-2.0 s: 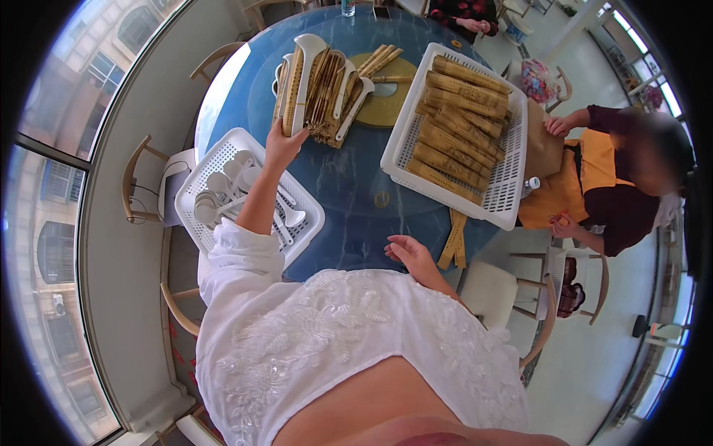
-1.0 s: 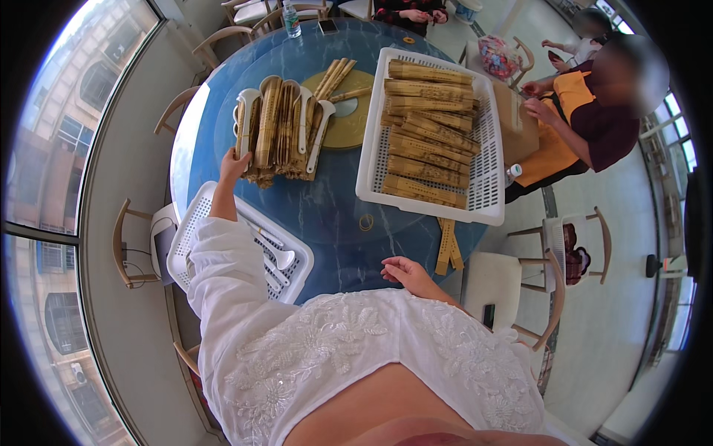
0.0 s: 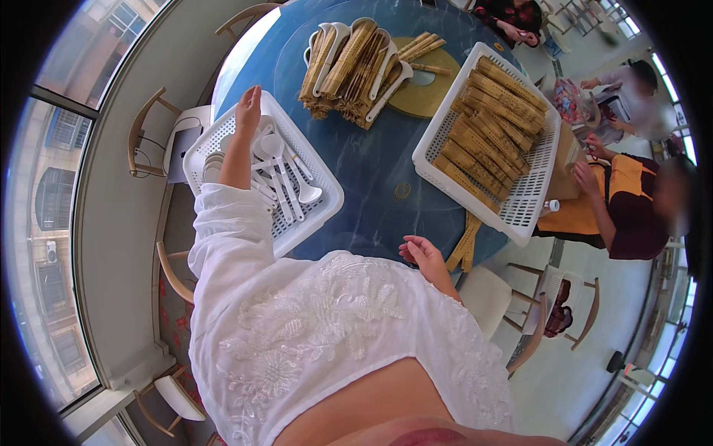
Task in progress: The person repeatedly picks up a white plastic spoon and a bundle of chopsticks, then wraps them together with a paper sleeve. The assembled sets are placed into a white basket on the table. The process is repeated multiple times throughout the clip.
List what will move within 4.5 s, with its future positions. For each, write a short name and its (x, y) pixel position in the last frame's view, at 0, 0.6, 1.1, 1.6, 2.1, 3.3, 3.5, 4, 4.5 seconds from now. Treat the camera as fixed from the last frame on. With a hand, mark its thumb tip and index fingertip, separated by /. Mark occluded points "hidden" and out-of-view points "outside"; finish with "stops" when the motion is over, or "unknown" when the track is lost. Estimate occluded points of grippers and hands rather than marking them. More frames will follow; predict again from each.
white plastic ladle: (282, 173) (284, 170) (285, 166) (278, 170) (270, 168) (278, 179) (307, 185) (368, 192) (364, 190)
left hand: (259, 88)/(259, 86) (294, 187)/(276, 182) (299, 181)/(283, 177) (288, 183)/(278, 182) (276, 181)/(273, 181) (278, 192)/(283, 190) (308, 197)/(313, 193) (380, 227)/(382, 220) (383, 229)/(383, 220)
right hand: (410, 244)/(405, 238) (403, 260)/(395, 255) (404, 269)/(399, 262) (406, 261)/(400, 255) (417, 253)/(409, 248) (391, 256)/(384, 251) (389, 250)/(383, 244) (383, 239)/(375, 242) (389, 234)/(378, 243)

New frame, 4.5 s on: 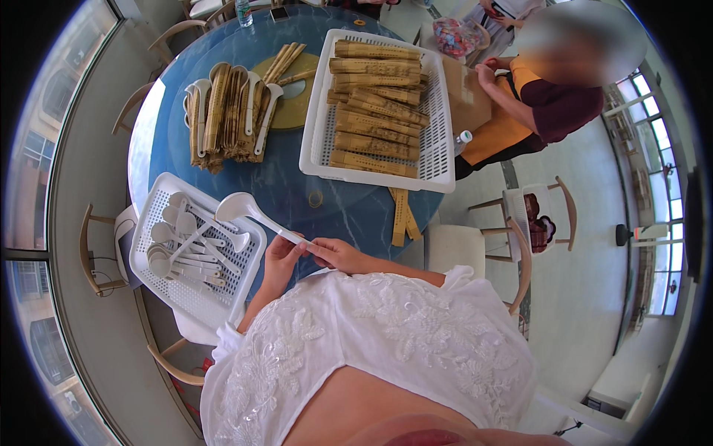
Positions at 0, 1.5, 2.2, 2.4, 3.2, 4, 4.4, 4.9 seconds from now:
white plastic ladle: (265, 221) (289, 195) (246, 210) (248, 214) (269, 191) (317, 189) (336, 176) (359, 157)
bundle of paper-sleeved chopsticks: (373, 166) (373, 166) (373, 166) (363, 167) (380, 149) (344, 214) (337, 215) (326, 203)
left hand: (304, 244)/(301, 236) (205, 236)/(197, 231) (269, 220)/(276, 219) (272, 223)/(279, 223) (295, 213)/(301, 213) (334, 217)/(342, 215) (329, 215)/(314, 187) (323, 212)/(304, 178)
right hand: (310, 247)/(307, 259) (323, 228)/(319, 239) (369, 153)/(373, 144) (377, 175)/(376, 158) (375, 153)/(378, 149) (336, 247)/(333, 222) (340, 235)/(336, 230) (367, 213)/(359, 184)

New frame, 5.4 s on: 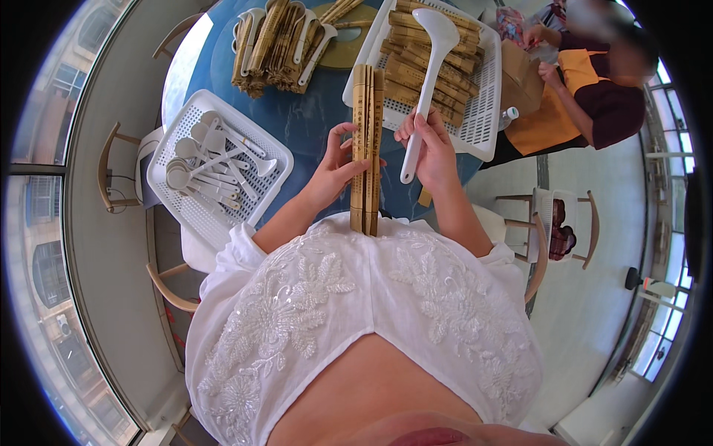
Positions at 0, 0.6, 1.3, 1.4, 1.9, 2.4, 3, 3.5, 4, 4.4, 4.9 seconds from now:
white plastic ladle: (427, 91) (403, 79) (401, 79) (403, 76) (406, 77) (396, 78) (396, 76) (379, 97) (407, 97) (389, 102) (414, 108)
bundle of paper-sleeved chopsticks: (365, 151) (373, 152) (372, 153) (373, 155) (379, 155) (376, 155) (379, 154) (373, 150) (391, 145) (397, 148) (414, 152)
left hand: (368, 156)/(360, 129) (369, 160)/(371, 142) (367, 163)/(364, 157) (366, 163)/(364, 157) (376, 163)/(372, 156) (374, 169)/(371, 161) (374, 166)/(371, 158) (369, 159)/(365, 150) (382, 169)/(382, 158) (387, 172)/(386, 164) (393, 173)/(396, 165)
right hand: (425, 111)/(411, 111) (402, 80)/(388, 81) (397, 78)/(381, 75) (397, 79)/(384, 74) (396, 85)/(390, 82) (382, 94)/(384, 78) (381, 96)/(380, 81) (363, 123)/(363, 110) (404, 102)/(409, 99) (395, 105)/(411, 105) (413, 67)/(429, 65)

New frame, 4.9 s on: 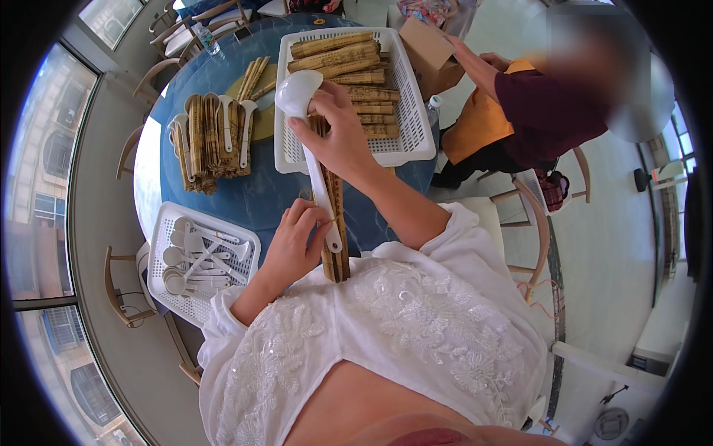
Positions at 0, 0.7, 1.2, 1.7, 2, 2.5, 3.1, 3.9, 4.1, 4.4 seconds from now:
white plastic ladle: (313, 162) (316, 186) (333, 188) (332, 183) (334, 179) (304, 163) (336, 181) (353, 179) (355, 180) (367, 186)
bundle of paper-sleeved chopsticks: (330, 201) (330, 207) (342, 208) (345, 209) (345, 202) (317, 185) (343, 205) (359, 202) (361, 203) (371, 207)
left hand: (324, 226)/(322, 219) (318, 221)/(314, 218) (328, 221)/(323, 218) (340, 224)/(321, 193) (347, 227)/(344, 215) (327, 212)/(324, 200) (349, 234)/(346, 219) (363, 232)/(361, 217) (364, 233)/(363, 219) (370, 239)/(369, 226)
right hand: (294, 127)/(309, 116) (296, 167)/(311, 152) (321, 144)/(341, 130) (332, 141)/(350, 126) (339, 137)/(359, 124) (525, 153)/(524, 157) (539, 201)/(542, 205) (533, 216)/(538, 220) (526, 218)/(529, 216) (502, 208)/(494, 202)

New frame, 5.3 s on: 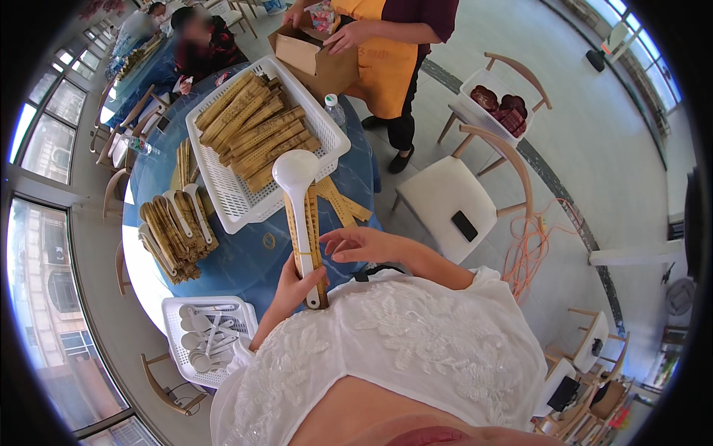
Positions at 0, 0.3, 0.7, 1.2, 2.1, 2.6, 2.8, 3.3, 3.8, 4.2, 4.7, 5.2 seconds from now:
white plastic ladle: (302, 227) (308, 226) (301, 219) (261, 229) (260, 237) (264, 234) (263, 236) (267, 237) (249, 236) stops
bundle of paper-sleeved chopsticks: (311, 243) (314, 242) (304, 236) (276, 242) (274, 243) (276, 241) (276, 242) (279, 241) (263, 240) stops
left hand: (321, 270)/(317, 254) (326, 271)/(320, 250) (311, 263)/(297, 251) (280, 275)/(273, 281) (279, 276)/(277, 285) (281, 273)/(280, 283) (282, 274)/(280, 284) (288, 277)/(285, 286) (293, 272)/(289, 265) stops
right hand: (333, 259)/(321, 242) (314, 241)/(302, 221) (285, 219)/(286, 220) (253, 233)/(259, 226) (247, 237)/(257, 230) (250, 231)/(257, 227) (250, 231)/(257, 229) (252, 231)/(260, 230) (251, 265)/(254, 230) (257, 264)/(256, 232) stops

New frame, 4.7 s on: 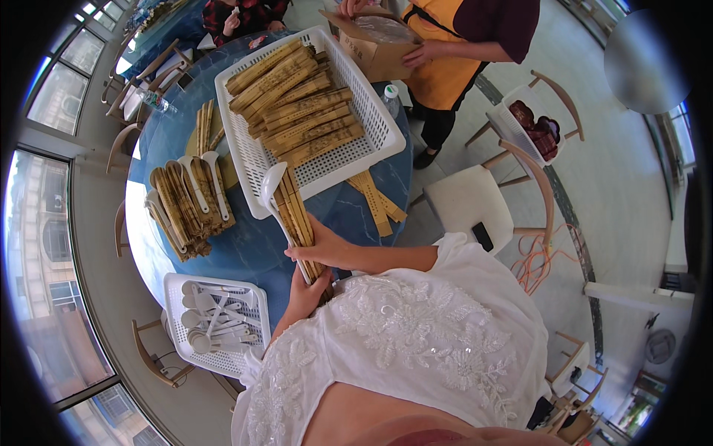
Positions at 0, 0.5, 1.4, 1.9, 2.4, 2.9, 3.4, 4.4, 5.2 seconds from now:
white plastic ladle: (283, 225) (281, 225) (156, 267) (157, 249) (174, 241) stops
bundle of paper-sleeved chopsticks: (300, 231) (298, 230) (169, 267) (165, 247) (181, 240) (179, 247) stops
left hand: (327, 273)/(323, 259) (326, 271)/(322, 260) (188, 270)/(187, 272) (175, 248)/(179, 252) (190, 241)/(191, 252) (196, 254)/(192, 254) (184, 296)/(175, 295) (231, 314)/(223, 311) (226, 322)/(222, 314)
right hand: (290, 254)/(287, 223) (288, 258)/(288, 228) (321, 261)/(319, 258) (330, 256)/(330, 255) (334, 254)/(334, 253) (328, 259)/(330, 258) (329, 246)/(342, 259) (343, 268)/(343, 270) (314, 177)/(315, 172)

